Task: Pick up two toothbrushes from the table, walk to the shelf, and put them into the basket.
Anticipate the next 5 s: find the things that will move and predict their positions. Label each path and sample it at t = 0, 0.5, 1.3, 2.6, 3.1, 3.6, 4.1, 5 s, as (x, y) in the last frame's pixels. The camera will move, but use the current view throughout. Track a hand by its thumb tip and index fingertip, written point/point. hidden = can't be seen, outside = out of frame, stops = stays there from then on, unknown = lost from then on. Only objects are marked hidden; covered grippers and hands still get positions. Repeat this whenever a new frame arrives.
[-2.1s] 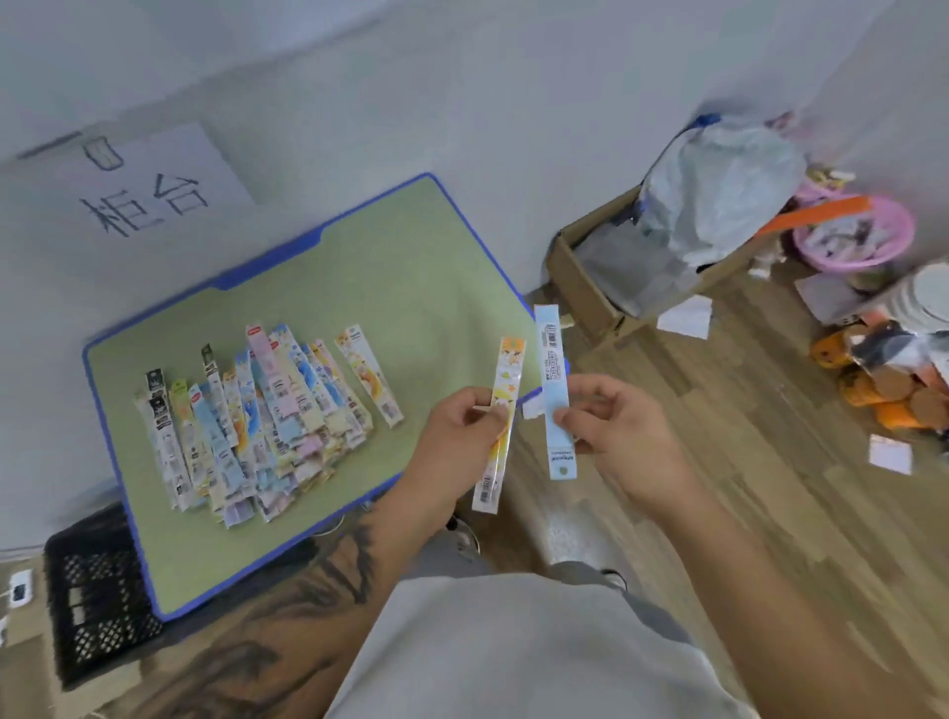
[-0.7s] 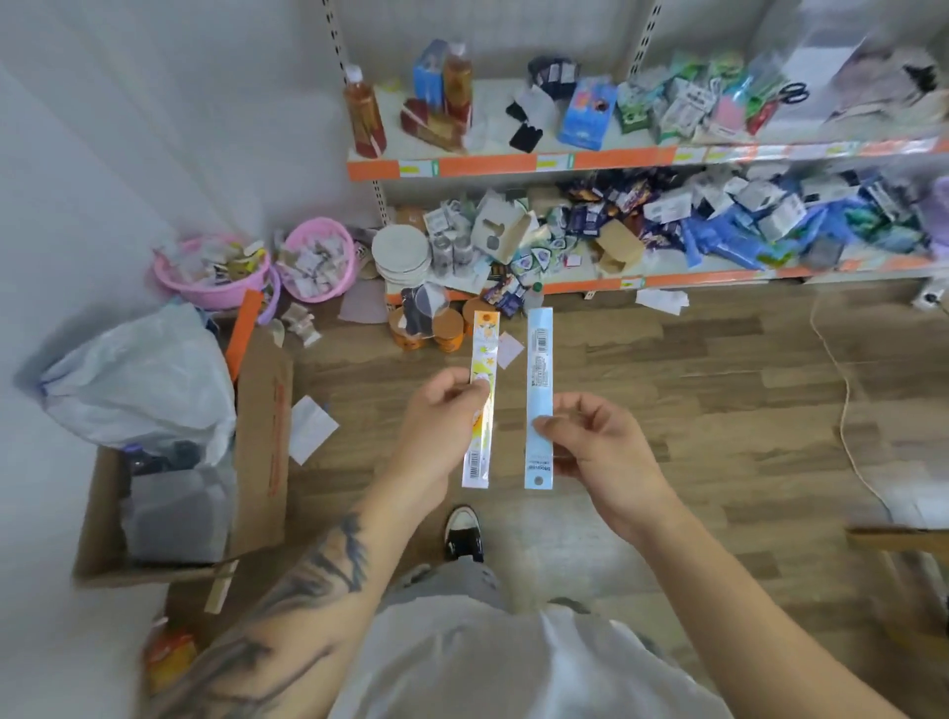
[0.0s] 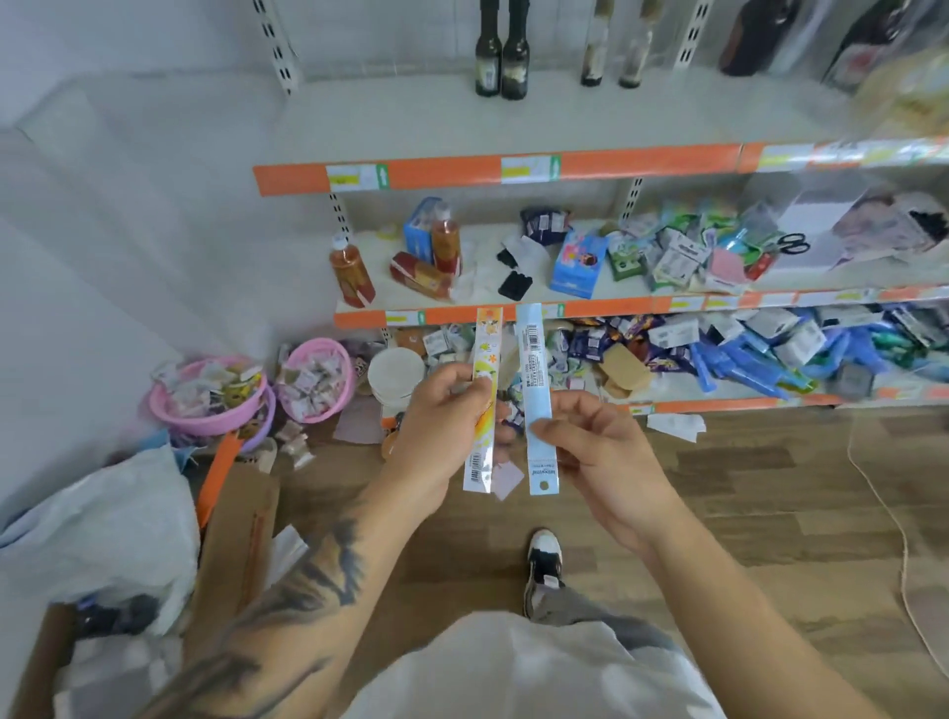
light blue toothbrush pack: (537, 399) (592, 237) outside outside hidden hidden hidden hidden
orange and white patterned toothbrush pack: (483, 400) (497, 193) outside outside outside outside outside outside
left hand: (486, 377)/(493, 383) (520, 187)/(524, 204) outside outside outside outside outside outside
right hand: (539, 428)/(531, 413) (615, 246)/(595, 238) outside outside outside outside outside outside

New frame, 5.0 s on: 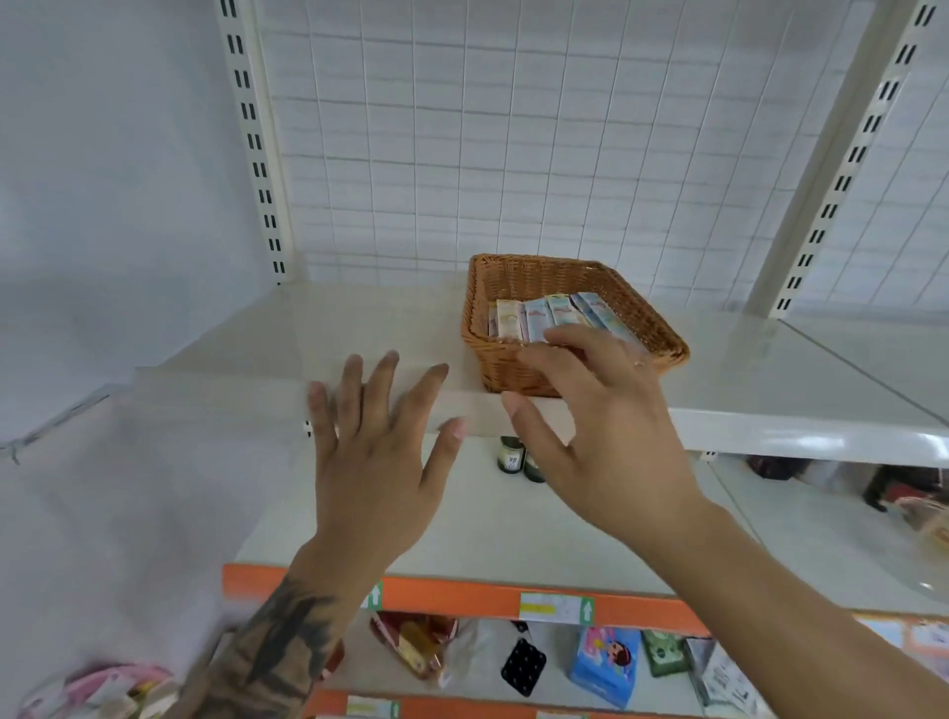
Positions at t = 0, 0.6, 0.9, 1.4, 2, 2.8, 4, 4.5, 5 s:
left hand: (452, 423)/(432, 373) outside outside unknown
right hand: (518, 389)/(528, 366) outside/(435, 706) outside unknown

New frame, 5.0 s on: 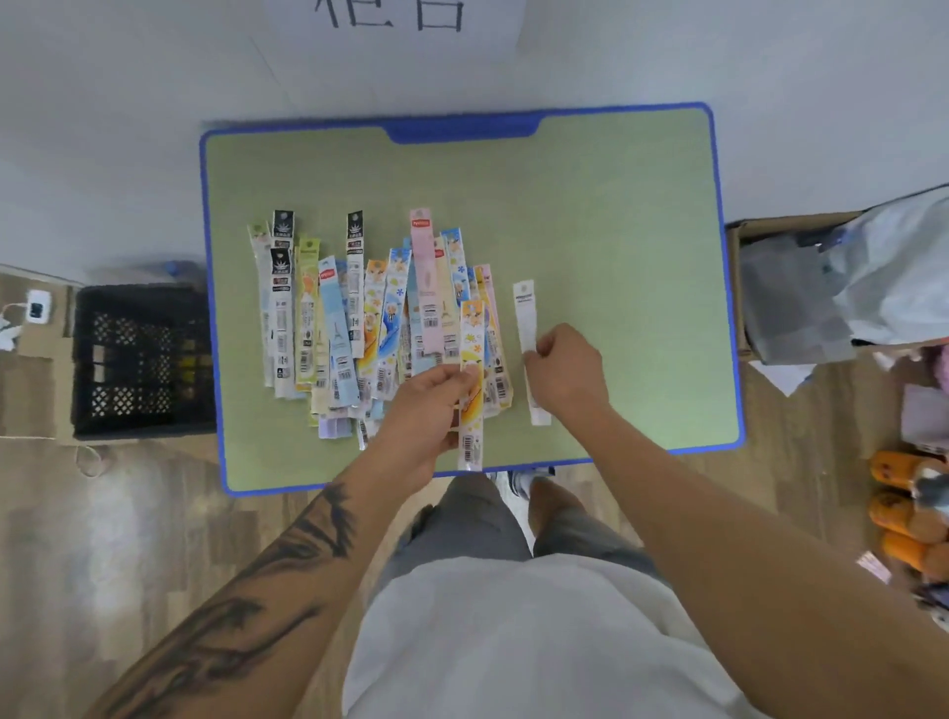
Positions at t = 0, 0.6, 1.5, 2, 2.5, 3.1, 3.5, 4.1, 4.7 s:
orange and white patterned toothbrush pack: (472, 385) (692, 453) outside outside outside outside outside hidden hidden
white toothbrush pack: (531, 353) (782, 502) outside outside outside outside hidden hidden hidden
left hand: (476, 371)/(486, 379) (723, 464)/(731, 463) outside outside outside outside unknown
right hand: (538, 353)/(542, 355) (773, 499)/(792, 506) outside outside outside outside unknown

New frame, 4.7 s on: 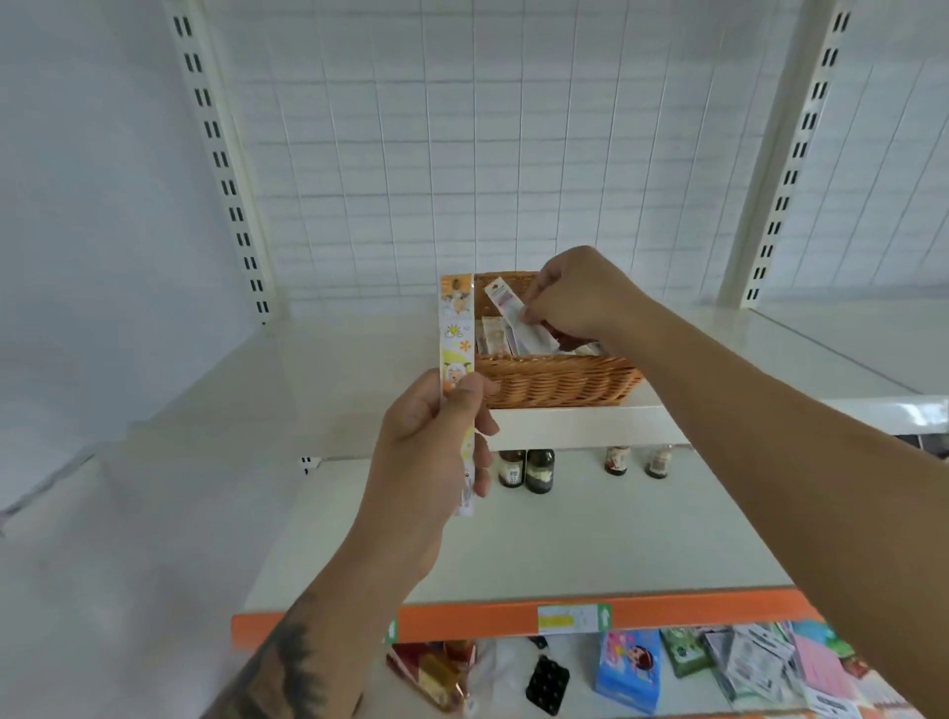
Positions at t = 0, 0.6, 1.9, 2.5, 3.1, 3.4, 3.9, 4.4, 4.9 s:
white toothbrush pack: (522, 319) (497, 337) (497, 337) hidden hidden hidden hidden hidden hidden
left hand: (472, 384)/(494, 401) (437, 373)/(501, 409) (459, 457)/(443, 408) outside unknown
right hand: (539, 315)/(537, 312) (510, 297)/(519, 314) (544, 340)/(551, 342) outside/(402, 716) unknown

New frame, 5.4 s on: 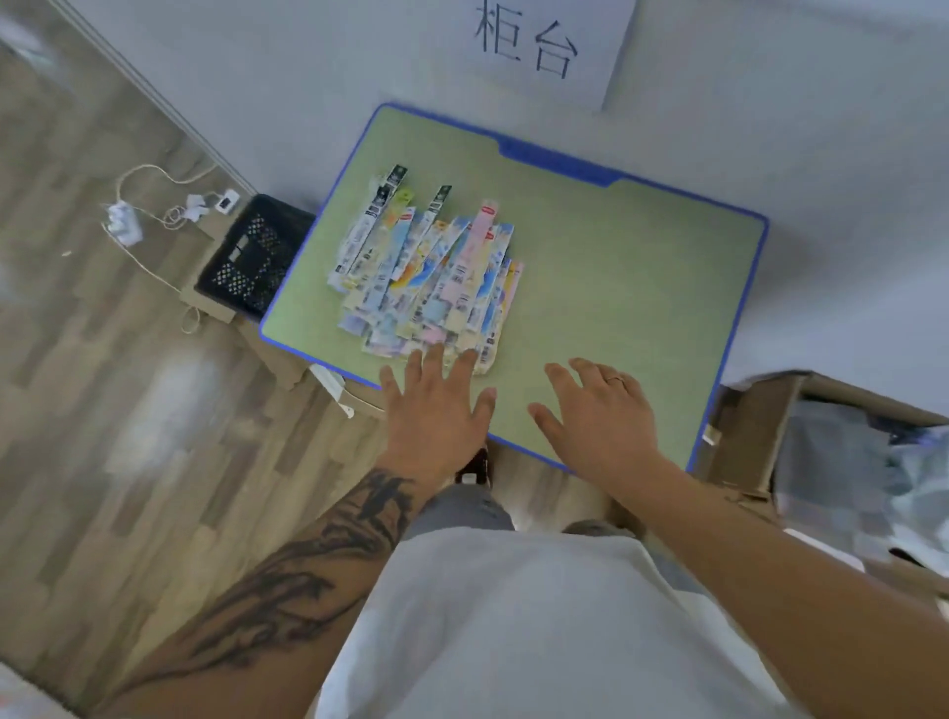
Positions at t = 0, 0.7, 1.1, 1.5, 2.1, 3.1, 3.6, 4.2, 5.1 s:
yellow toothbrush pack with purple footprint: hidden (500, 315) (504, 309) (461, 322) (467, 355) outside outside outside hidden
pink toothbrush pack: hidden hidden (498, 294) (498, 294) (511, 312) outside outside outside hidden
left hand: (489, 385)/(468, 345) (450, 326)/(448, 300) (486, 303)/(484, 309) (466, 321)/(462, 325) (469, 355)/(470, 362) outside outside outside unknown
right hand: (535, 407)/(555, 371) (491, 333)/(502, 346) (493, 325)/(503, 343) (505, 324)/(505, 339) (517, 328)/(513, 338) outside outside outside unknown

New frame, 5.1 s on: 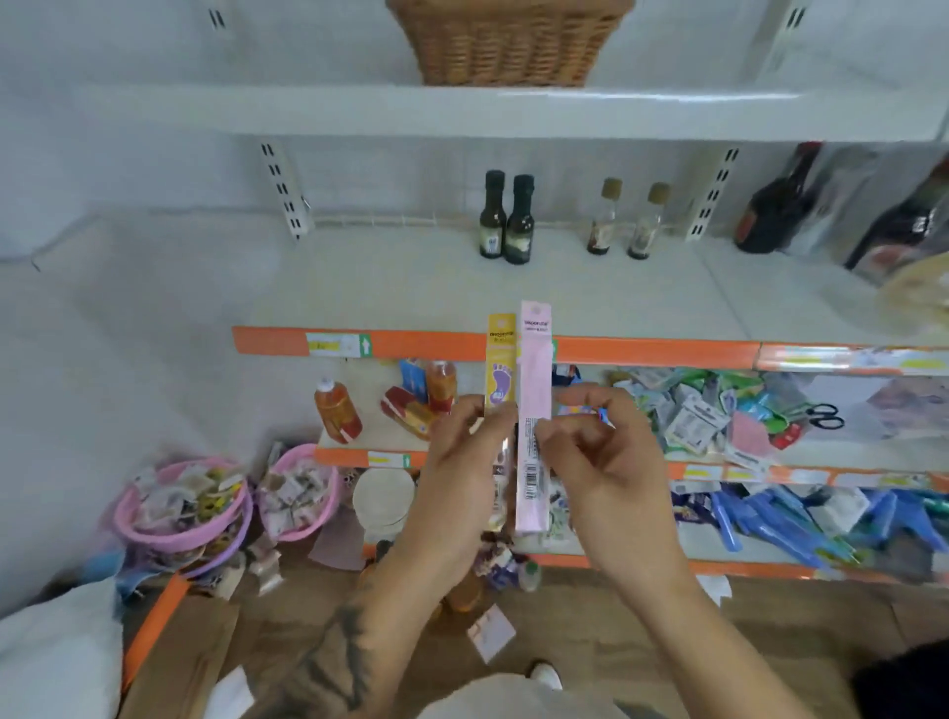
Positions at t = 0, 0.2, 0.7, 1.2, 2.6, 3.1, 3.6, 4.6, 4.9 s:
yellow toothbrush pack with purple footprint: (500, 415) (524, 324) (466, 110) outside outside outside outside hidden hidden
pink toothbrush pack: (534, 417) (567, 316) (543, 110) outside hidden (438, 16) (438, 16) hidden hidden
left hand: (518, 404)/(522, 408) (553, 310)/(561, 306) (534, 123)/(536, 148) outside outside (405, 132)/(388, 90) (403, 157)/(384, 82) outside outside
right hand: (547, 431)/(558, 406) (575, 326)/(578, 321) (558, 136)/(557, 120) outside (446, 28)/outside outside/(479, 5) outside outside/(246, 679) outside

